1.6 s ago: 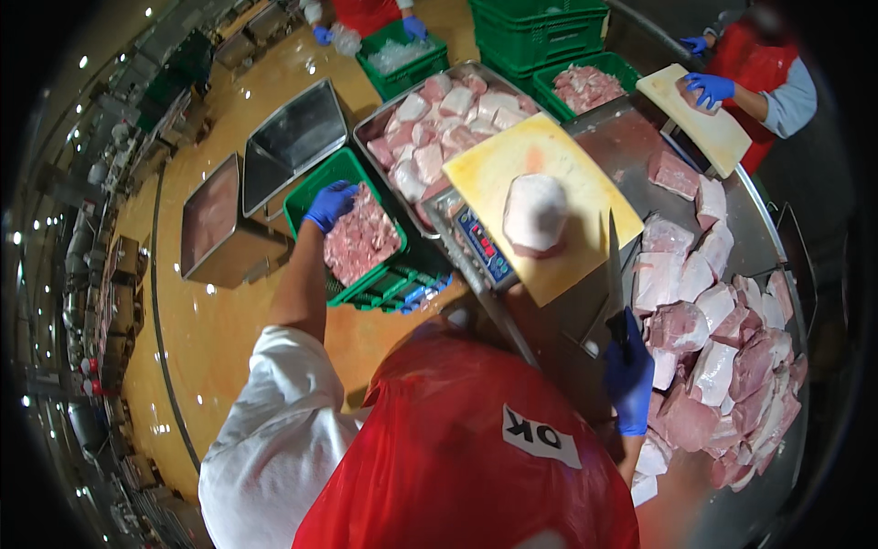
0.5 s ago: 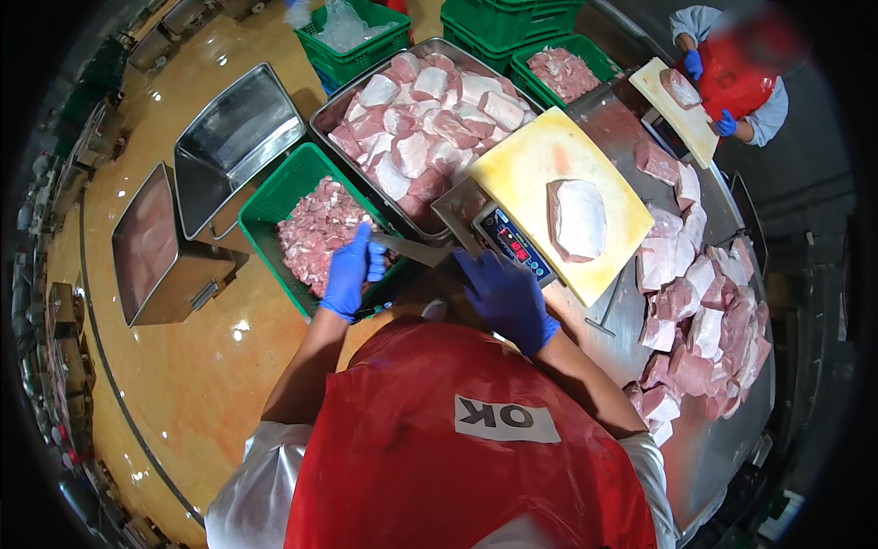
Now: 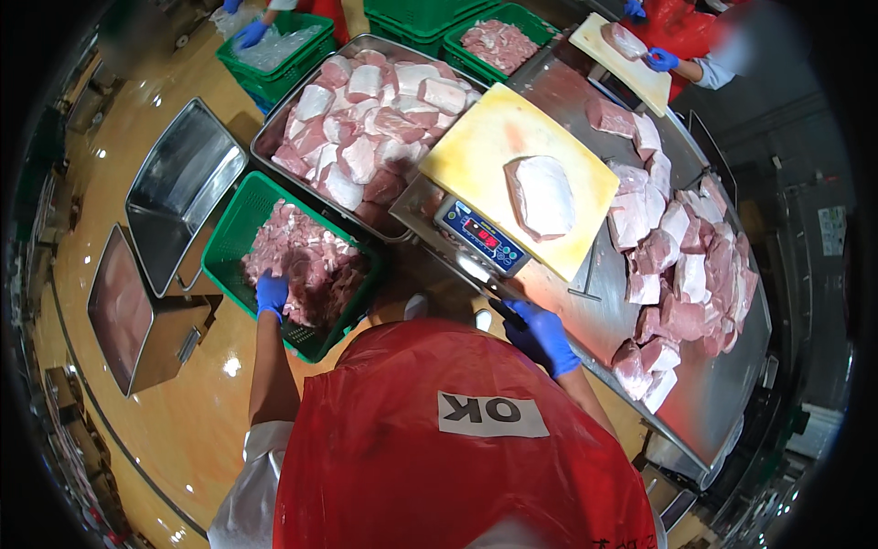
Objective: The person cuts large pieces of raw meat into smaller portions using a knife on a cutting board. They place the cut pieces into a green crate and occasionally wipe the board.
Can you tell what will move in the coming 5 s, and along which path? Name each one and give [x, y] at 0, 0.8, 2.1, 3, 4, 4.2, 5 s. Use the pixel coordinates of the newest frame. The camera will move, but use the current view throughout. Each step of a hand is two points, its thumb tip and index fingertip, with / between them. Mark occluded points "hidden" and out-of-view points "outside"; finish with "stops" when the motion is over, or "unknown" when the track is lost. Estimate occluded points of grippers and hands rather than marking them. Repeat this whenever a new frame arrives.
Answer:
black-handled knife: [480, 287] [584, 263] [577, 223] [605, 254] [488, 224] [514, 199] [589, 216]
fat-capped pork chunk: [539, 198] [545, 198] [551, 213] [556, 208] [548, 199] stops
pink meat trimming: hidden hidden hidden [604, 225] [327, 249] hidden hidden
left hand: [291, 271]/[276, 268] [517, 211]/[543, 165] [546, 214]/[553, 197] [551, 200]/[553, 191] [307, 249]/[307, 246] [280, 261]/[290, 265] [332, 228]/[321, 228]
right hand: [509, 323]/[506, 304] [580, 306]/[594, 277] [571, 275]/[574, 250] [604, 310]/[609, 275] [533, 260]/[510, 234] [550, 253]/[540, 215] [584, 266]/[593, 243]

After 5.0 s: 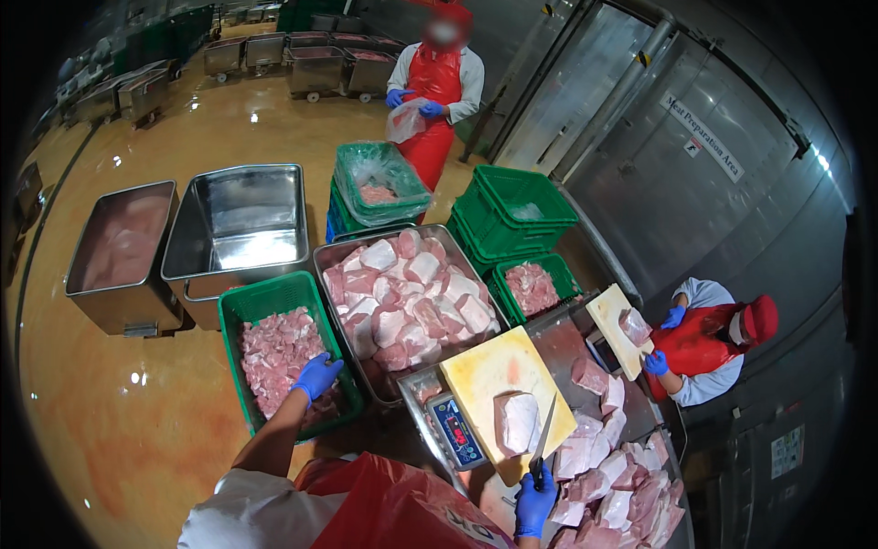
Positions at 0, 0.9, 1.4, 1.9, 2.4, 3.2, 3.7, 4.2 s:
black-handled knife: [543, 442] [538, 438] [545, 457] [547, 493] [544, 496] [542, 489] [542, 486] [541, 467]
fat-capped pork chunk: [517, 423] [517, 423] [517, 423] [517, 423] [517, 423] [513, 429] [508, 406] [508, 406]
left hand: [342, 363]/[329, 356] [310, 278]/[257, 225] [440, 356]/[437, 292] [486, 407]/[522, 378] [508, 387]/[543, 357] [492, 436]/[528, 422] [479, 407]/[491, 349] [461, 365]/[467, 352]
right hand: [526, 477]/[539, 462] [521, 471]/[533, 459] [524, 490]/[536, 479] [529, 518]/[540, 507] [525, 525]/[535, 513] [528, 517]/[538, 504] [528, 514]/[539, 499] [533, 502]/[544, 482]

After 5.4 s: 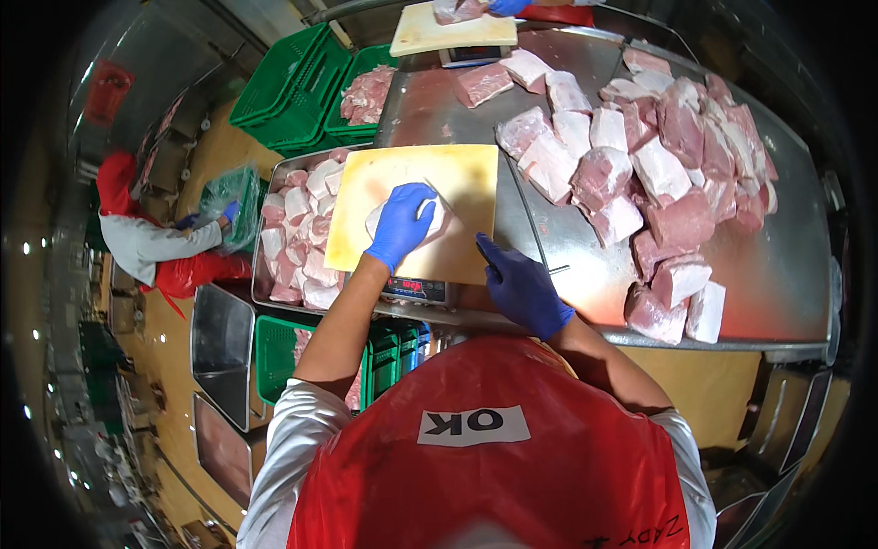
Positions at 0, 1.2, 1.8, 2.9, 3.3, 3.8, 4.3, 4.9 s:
black-handled knife: [469, 231] [451, 212] [455, 224] [452, 228] [490, 264] [515, 252] [540, 243] [333, 263]
thin meat sliver: hidden hidden hidden hidden hidden [445, 197] [456, 178] hidden
left hand: [431, 207]/[432, 195] [421, 214]/[421, 201] [420, 214]/[422, 201] [436, 217]/[433, 208] [425, 231]/[412, 191] [435, 216]/[423, 186] [456, 190]/[457, 179] [290, 295]/[277, 254]
right hand: [493, 271]/[484, 237] [469, 256]/[458, 225] [468, 270]/[463, 236] [458, 293]/[460, 257] [505, 323]/[502, 288] [540, 300]/[533, 267] [561, 289]/[567, 256] [394, 276]/[363, 252]

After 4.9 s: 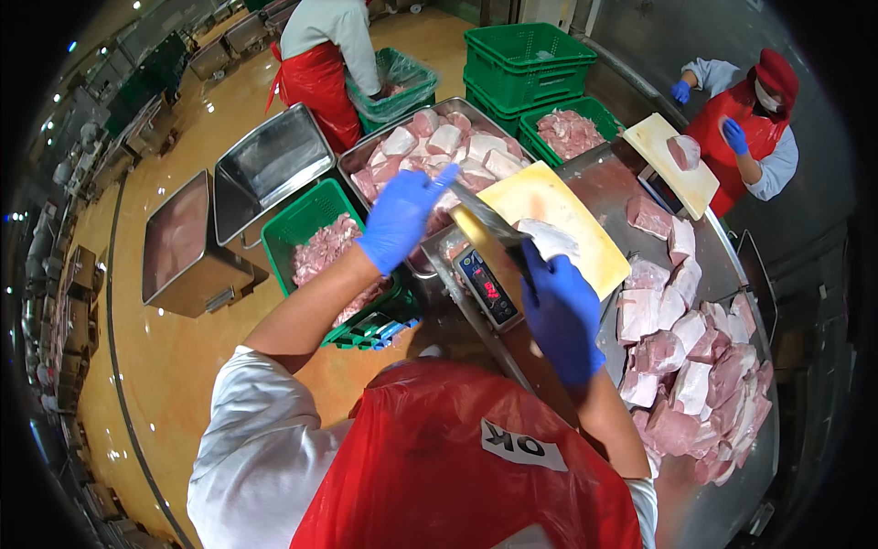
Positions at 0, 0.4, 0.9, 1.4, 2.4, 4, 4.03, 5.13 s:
black-handled knife: [497, 228] [515, 306] [589, 319] [593, 343] [551, 263] [554, 266] [552, 266] [538, 276]
left hand: [418, 204]/[452, 169] [317, 281]/[313, 267] [537, 279]/[565, 232] [522, 243]/[528, 211] [525, 272]/[528, 262] [548, 254]/[551, 245] stops
right hand: [526, 284]/[528, 247] [529, 337]/[533, 310] [574, 370]/[582, 355] [576, 392]/[593, 371] [580, 301]/[572, 273] [581, 298]/[566, 270] [580, 298]/[565, 269] [556, 310]/[550, 282]

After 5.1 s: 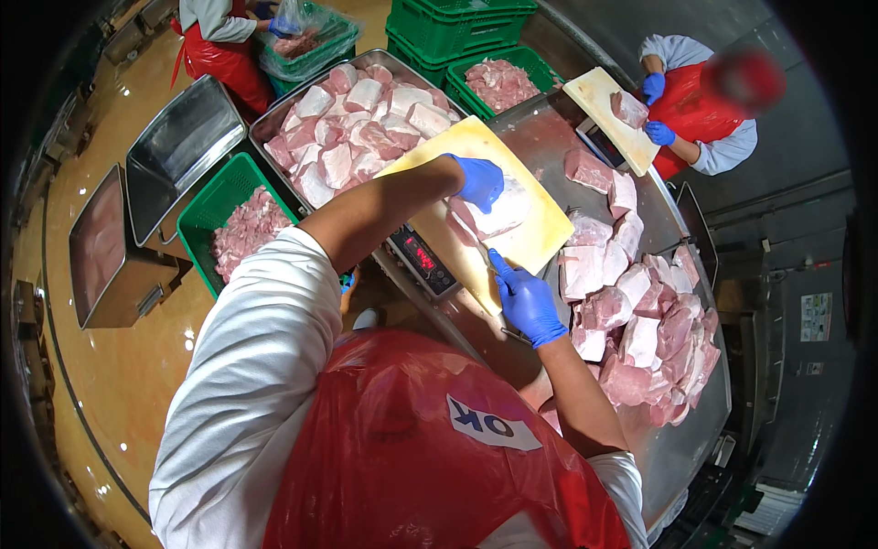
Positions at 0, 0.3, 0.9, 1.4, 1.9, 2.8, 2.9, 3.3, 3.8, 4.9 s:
black-handled knife: [477, 243] [473, 236] [486, 247] [489, 250] [505, 273] [508, 286] [510, 285] [515, 287] [522, 259] [508, 240]
lean pork slice: [461, 226] [461, 226] [454, 228] [452, 229] [454, 235] [276, 258] hidden hidden hidden hidden
left hand: [483, 212]/[482, 205] [485, 202]/[483, 196] [448, 256]/[458, 241] [447, 255]/[452, 244] [450, 258]/[454, 243] [280, 253]/[280, 249] [257, 268]/[256, 264] [267, 271]/[259, 261] [439, 194]/[444, 186] [479, 212]/[486, 208]
right hand: [499, 278]/[491, 249] [494, 274]/[489, 244] [509, 291]/[504, 258] [516, 296]/[509, 266] [531, 314]/[523, 287] [526, 340]/[529, 314] [528, 342]/[531, 315] [532, 338]/[540, 311] [557, 300]/[557, 279] [550, 250]/[541, 237]

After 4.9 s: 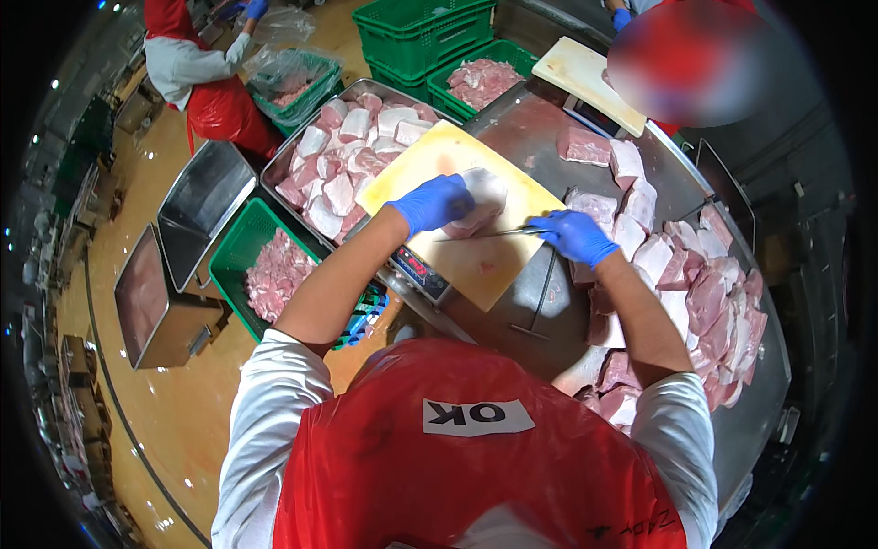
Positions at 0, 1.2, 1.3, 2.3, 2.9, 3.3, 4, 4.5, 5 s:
black-handled knife: [497, 233] [508, 221] [512, 236] [494, 236] [472, 284] [511, 328] [524, 274] [481, 252] [483, 239]
small meat trimming: hidden hidden hidden [489, 235] [484, 258] [481, 259] hidden hidden hidden
left hand: [462, 211]/[468, 206] [441, 215]/[431, 198] [459, 216]/[462, 194] [486, 219]/[484, 214] [489, 214]/[486, 209] [475, 252]/[486, 241] [353, 261]/[353, 257] [337, 235]/[335, 225] [475, 211]/[478, 207]
right hand: [543, 235]/[530, 224] [512, 255]/[513, 252] [513, 275]/[518, 266] [473, 283]/[488, 268] [446, 336]/[463, 319] [504, 364]/[511, 341] [525, 334]/[532, 304] [516, 296]/[506, 265] [524, 264]/[505, 238]

